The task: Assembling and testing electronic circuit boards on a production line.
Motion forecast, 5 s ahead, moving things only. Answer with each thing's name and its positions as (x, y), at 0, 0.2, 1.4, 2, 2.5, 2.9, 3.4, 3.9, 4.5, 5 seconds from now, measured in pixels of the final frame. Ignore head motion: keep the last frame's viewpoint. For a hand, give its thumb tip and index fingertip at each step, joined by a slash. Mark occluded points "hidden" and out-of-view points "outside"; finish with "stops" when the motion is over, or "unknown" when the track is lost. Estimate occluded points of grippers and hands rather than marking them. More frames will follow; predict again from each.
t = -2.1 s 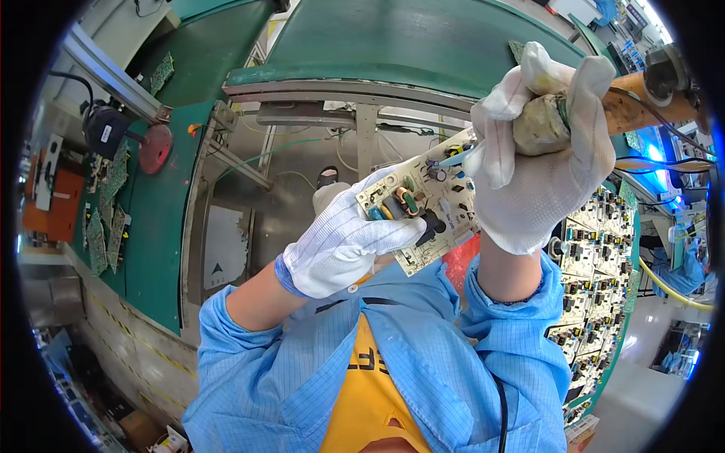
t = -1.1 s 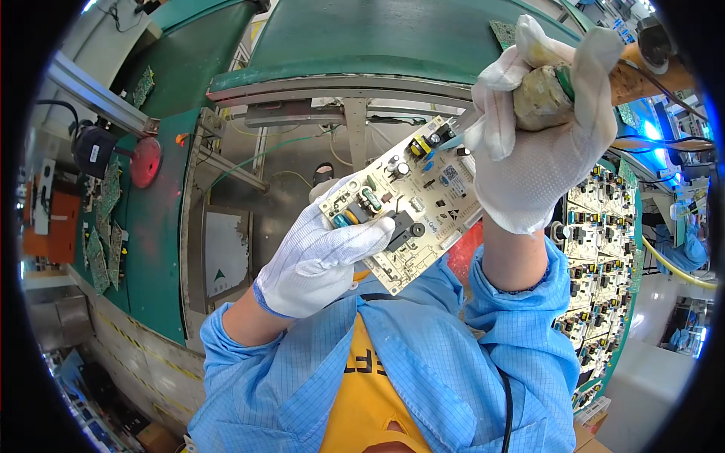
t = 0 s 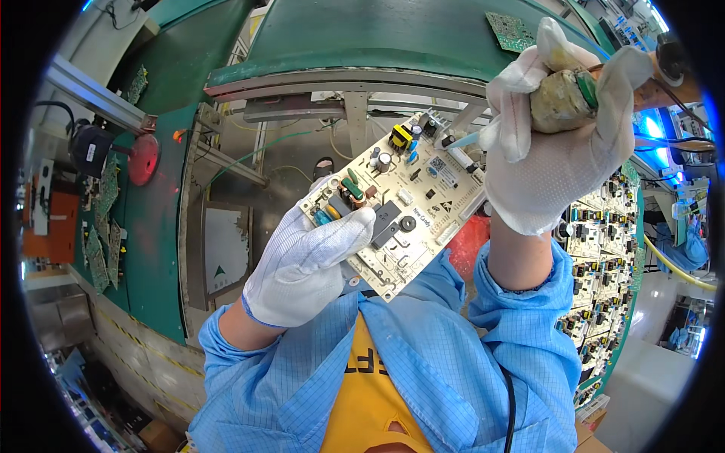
cream and green circuit board: (397, 204) (395, 203) (380, 189) (423, 170) (362, 154) stops
cream and green circuit board: (114, 254) (114, 254) (114, 254) (114, 254) (114, 254) (114, 254) (324, 113) (394, 167) (378, 143) (351, 136)
glue dispenser with blue nozzle: (564, 101) (563, 98) (576, 108) (596, 338) (585, 369) (614, 387) (631, 356) (619, 210) (632, 278) (636, 321)
left hand: (357, 248)/(384, 221) (356, 254)/(383, 224) (334, 229)/(340, 184) (420, 181)/(421, 160) (391, 205)/(400, 190) (358, 131)/(354, 98) (303, 117)/(302, 105) (367, 195)/(381, 162) (352, 139)/(366, 127) (330, 129)/(337, 116)
right hand: (634, 95)/(573, 36) (630, 82)/(542, 25) (639, 102)/(563, 47) (623, 331)/(610, 311) (608, 367)/(598, 350) (635, 394)/(630, 366) (651, 366)/(644, 332) (653, 214)/(637, 180) (661, 283)/(648, 256) (664, 323)/(646, 304)

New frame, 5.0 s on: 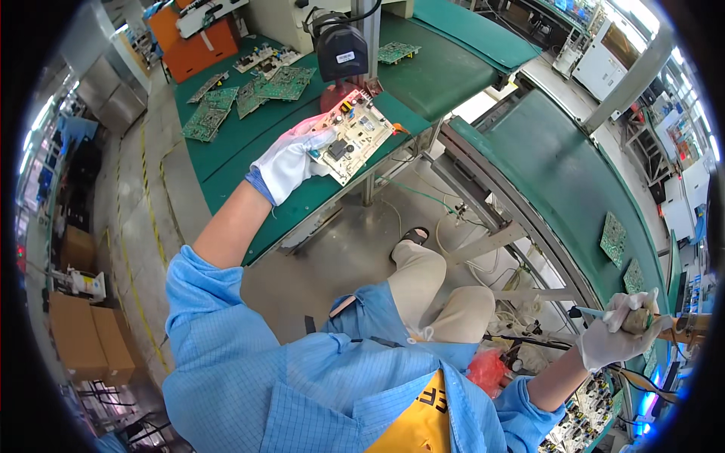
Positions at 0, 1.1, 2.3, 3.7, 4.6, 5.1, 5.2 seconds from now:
cream and green circuit board: (352, 136) (330, 138) (356, 210) (315, 184) (310, 164) (333, 202) (359, 188)
glue dispenser with blue nozzle: (637, 322) (623, 316) (597, 394) stops
left hand: (330, 129)/(338, 116) (298, 128)/(312, 133) (338, 210)/(349, 189) (298, 173)/(312, 166) (290, 148)/(299, 152) (328, 199)/(340, 186) (364, 195)/(372, 171)
right hand: (664, 324)/(646, 305) (649, 319)/(637, 288) (493, 241)/(515, 221) (341, 166)/(348, 186) (392, 167)/(383, 179) (402, 267)/(405, 250) (413, 267)/(418, 256)

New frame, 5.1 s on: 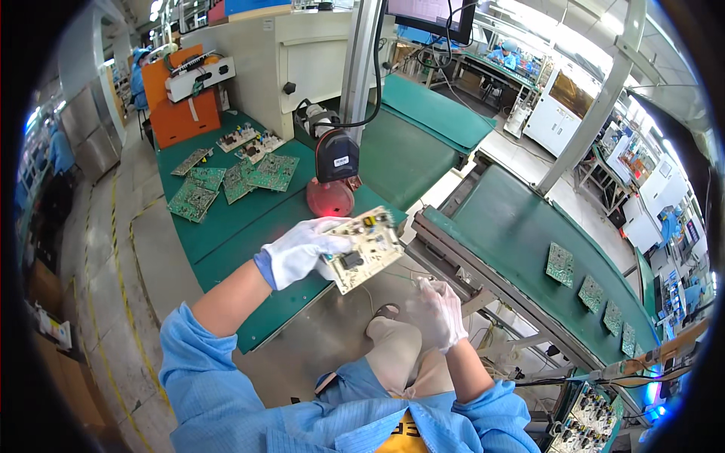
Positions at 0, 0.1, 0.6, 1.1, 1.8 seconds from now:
cream and green circuit board: (362, 248) (392, 237) (410, 151) (377, 147) (377, 147)
cream and green circuit board: (560, 264) (560, 264) (560, 264) (560, 264) (532, 226)
glue dispenser with blue nozzle: (612, 371) (612, 371) (612, 371) (649, 358) (653, 333)
left hand: (351, 243)/(356, 230) (385, 240)/(388, 216) (398, 163)/(395, 142) (553, 287)/(560, 244) (511, 240)/(518, 231)
right hand: (412, 305)/(415, 289) (423, 304)/(426, 294) (519, 378)/(529, 368) (627, 388)/(632, 368) (628, 354)/(620, 328)

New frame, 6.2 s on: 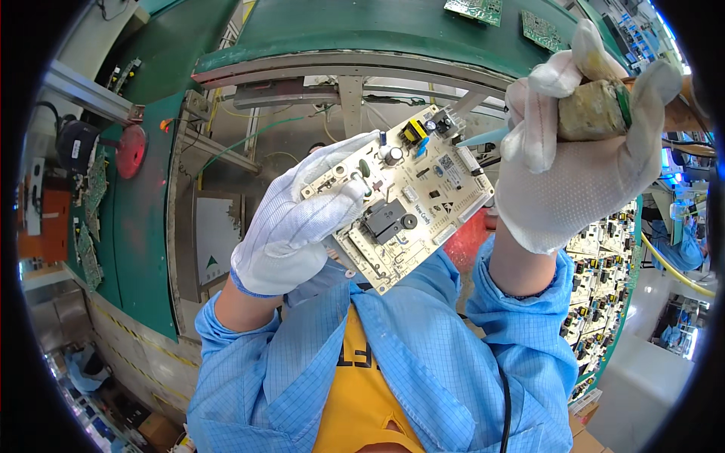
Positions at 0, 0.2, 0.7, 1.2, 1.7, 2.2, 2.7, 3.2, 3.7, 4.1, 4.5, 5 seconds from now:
cream and green circuit board: (402, 197) (400, 200) (396, 195) (390, 186) (376, 200) (360, 188) (185, 211) (125, 198) (126, 181) (125, 187) (123, 173) (133, 178)
glue dispenser with blue nozzle: (594, 111) (588, 107) (594, 113) (595, 125) (610, 130) (610, 132) (594, 101) (590, 87) (588, 88) (590, 89) (590, 84) (582, 92)
left hand: (365, 202)/(373, 169) (363, 196)/(370, 151) (343, 186)/(361, 145) (317, 165)/(354, 138) (336, 209)/(352, 141) (327, 204)/(338, 142) (176, 246)/(173, 182) (119, 221)/(115, 187) (120, 203)/(119, 172) (119, 207)/(117, 174) (110, 195)/(115, 177) (121, 190)/(126, 167)
right hand: (666, 119)/(567, 36) (659, 95)/(563, 20) (681, 105)/(550, 9) (674, 130)/(572, 38) (671, 148)/(601, 56) (667, 150)/(602, 60) (647, 99)/(584, 33) (636, 79)/(572, 22) (634, 81)/(577, 27) (639, 76)/(576, 24) (635, 77)/(575, 23) (600, 90)/(586, 47)

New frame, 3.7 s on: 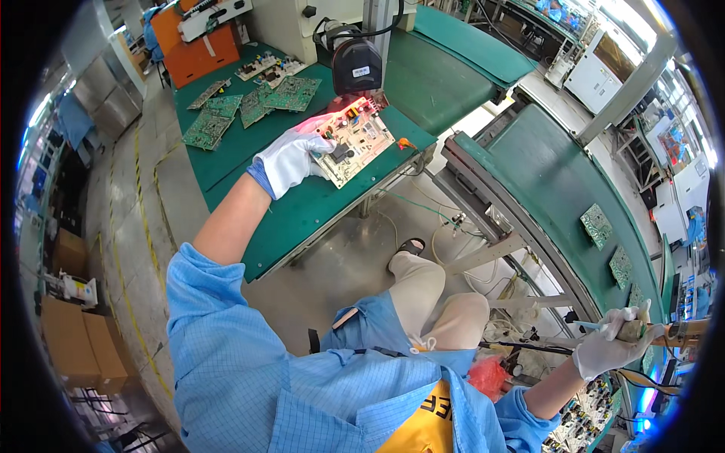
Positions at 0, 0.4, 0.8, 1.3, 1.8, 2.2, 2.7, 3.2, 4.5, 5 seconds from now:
cream and green circuit board: (350, 140) (349, 145) (349, 131) (365, 150) (466, 93) (403, 72) stops
cream and green circuit board: (596, 225) (596, 225) (596, 225) (596, 225) (596, 225) (596, 225) (591, 217) (541, 236) (524, 337) (529, 342)
glue dispenser with blue nozzle: (631, 331) (631, 332) (633, 330) (627, 332) (627, 338) (624, 351) (625, 352) (628, 347) (627, 343) (626, 339)
left hand: (329, 145)/(340, 123) (329, 149)/(341, 124) (320, 127)/(334, 121) (344, 141)/(357, 131) (451, 110)/(457, 83) (451, 91)/(447, 80) (590, 239)/(594, 212) (529, 236)/(539, 232) (503, 345)/(528, 328) (512, 353)/(533, 329)
right hand: (652, 334)/(646, 302) (656, 333)/(647, 299) (654, 333)/(646, 298) (635, 334)/(643, 311) (626, 334)/(647, 320) (641, 351)/(642, 327) (628, 352)/(645, 333) (650, 358)/(643, 320) (655, 360)/(640, 309) (653, 356)/(648, 309)

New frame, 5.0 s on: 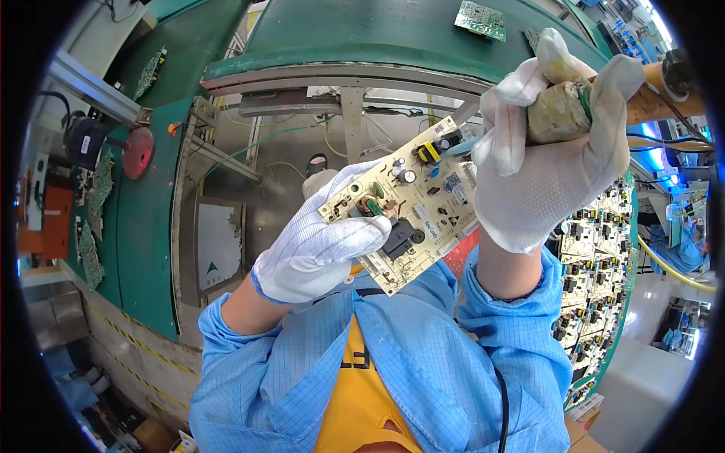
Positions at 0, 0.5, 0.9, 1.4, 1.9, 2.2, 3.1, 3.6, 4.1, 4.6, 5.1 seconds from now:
cream and green circuit board: (408, 204) (403, 210) (396, 210) (386, 206) (378, 196) (352, 192) (128, 187) (118, 185) (125, 174) (168, 35) (135, 59)
glue dispenser with blue nozzle: (561, 112) (566, 116) (566, 119) (569, 121) (570, 127) (573, 121) (573, 83) (572, 82) (570, 85) (568, 86) (573, 97)
left hand: (388, 238)/(388, 190) (383, 235)/(381, 181) (381, 235)/(377, 176) (361, 207)/(365, 171) (317, 182)/(347, 162) (329, 205)/(340, 167) (132, 197)/(139, 173) (110, 192)/(117, 176) (114, 186)/(123, 168) (188, 47)/(181, 29) (197, 138)/(201, 120)
right hand: (650, 124)/(565, 34) (652, 120)/(541, 38) (635, 119)/(576, 63) (655, 136)/(543, 41) (643, 134)/(550, 66) (646, 133)/(565, 51) (617, 72)/(555, 31) (618, 72)/(557, 34) (607, 71)/(560, 37) (617, 83)/(572, 50) (624, 85)/(583, 62)

